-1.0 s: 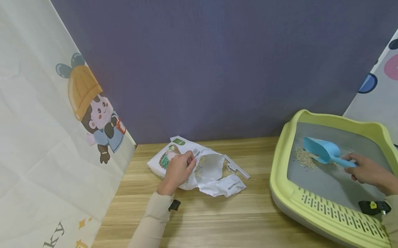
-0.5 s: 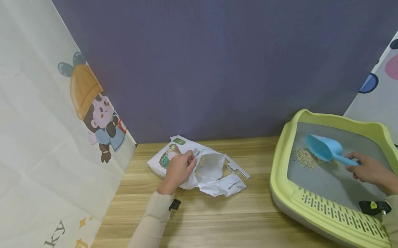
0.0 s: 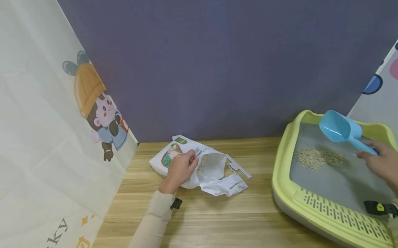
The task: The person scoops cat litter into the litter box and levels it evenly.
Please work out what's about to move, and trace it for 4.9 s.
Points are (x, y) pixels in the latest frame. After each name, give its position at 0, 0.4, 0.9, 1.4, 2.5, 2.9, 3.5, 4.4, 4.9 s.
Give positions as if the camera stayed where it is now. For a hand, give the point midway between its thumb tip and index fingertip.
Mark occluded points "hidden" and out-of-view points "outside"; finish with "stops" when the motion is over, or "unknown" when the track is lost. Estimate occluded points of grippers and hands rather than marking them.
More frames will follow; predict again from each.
blue plastic scoop: hidden (311, 124) (258, 150) (238, 165) (222, 172) (220, 172) (215, 172) (210, 170) (208, 171)

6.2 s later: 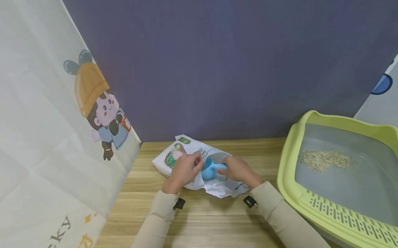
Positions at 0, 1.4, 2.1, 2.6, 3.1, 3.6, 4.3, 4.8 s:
right hand: (222, 173) (222, 177) (222, 180) (221, 182) (223, 182) (226, 180) (232, 177) (234, 181)

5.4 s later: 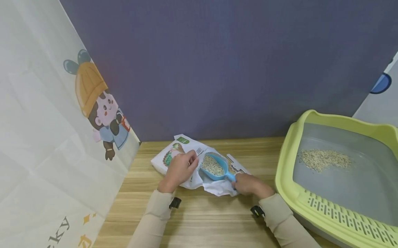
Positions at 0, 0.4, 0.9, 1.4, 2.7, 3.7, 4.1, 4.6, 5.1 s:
blue plastic scoop: (215, 167) (215, 167) (216, 168) (217, 168) (225, 165) (236, 150) (238, 148) (245, 142) (268, 139)
right hand: (237, 188) (235, 185) (233, 180) (236, 178) (250, 175) (260, 165) (263, 163) (268, 160) (293, 158)

